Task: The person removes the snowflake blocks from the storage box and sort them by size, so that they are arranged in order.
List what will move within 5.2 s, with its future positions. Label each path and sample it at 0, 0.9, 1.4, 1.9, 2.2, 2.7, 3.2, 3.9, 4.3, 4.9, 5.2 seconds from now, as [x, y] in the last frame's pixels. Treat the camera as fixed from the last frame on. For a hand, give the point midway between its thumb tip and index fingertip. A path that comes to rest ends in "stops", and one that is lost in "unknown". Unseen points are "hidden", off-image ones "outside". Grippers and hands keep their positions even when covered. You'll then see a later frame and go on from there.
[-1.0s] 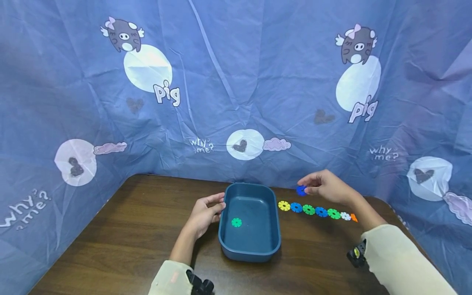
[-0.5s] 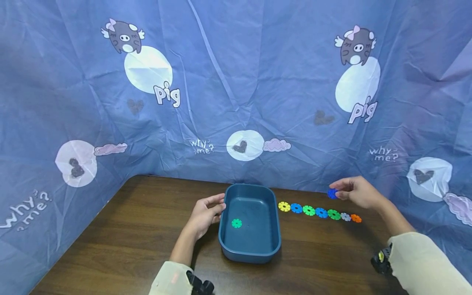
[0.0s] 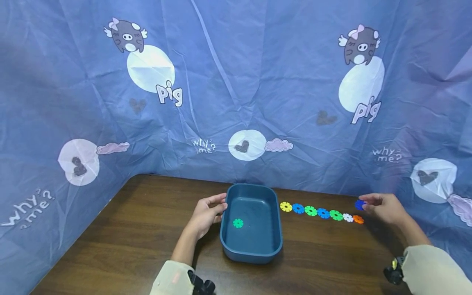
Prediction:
dark blue snowflake block: [361, 205] [370, 219] stops
right hand: [353, 201] [368, 215] [368, 215] [366, 214] [354, 201] [317, 182] [278, 186] [241, 210] [239, 219] [233, 220] [235, 223]

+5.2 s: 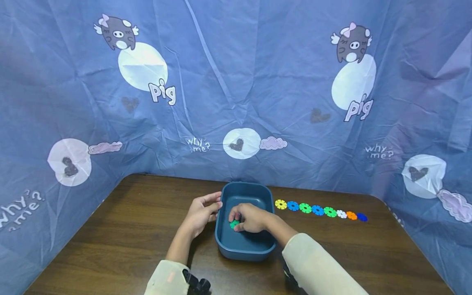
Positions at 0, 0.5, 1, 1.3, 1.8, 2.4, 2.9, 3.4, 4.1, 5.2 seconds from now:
teal green snowflake block: [235, 224] [234, 224] [233, 225] [237, 218] [255, 200] [301, 188] [343, 196] [369, 207] [374, 214] [371, 218]
right hand: [230, 221] [230, 222] [229, 218] [233, 211] [251, 194] [297, 184] [336, 191] [365, 203] [371, 212] [370, 212]

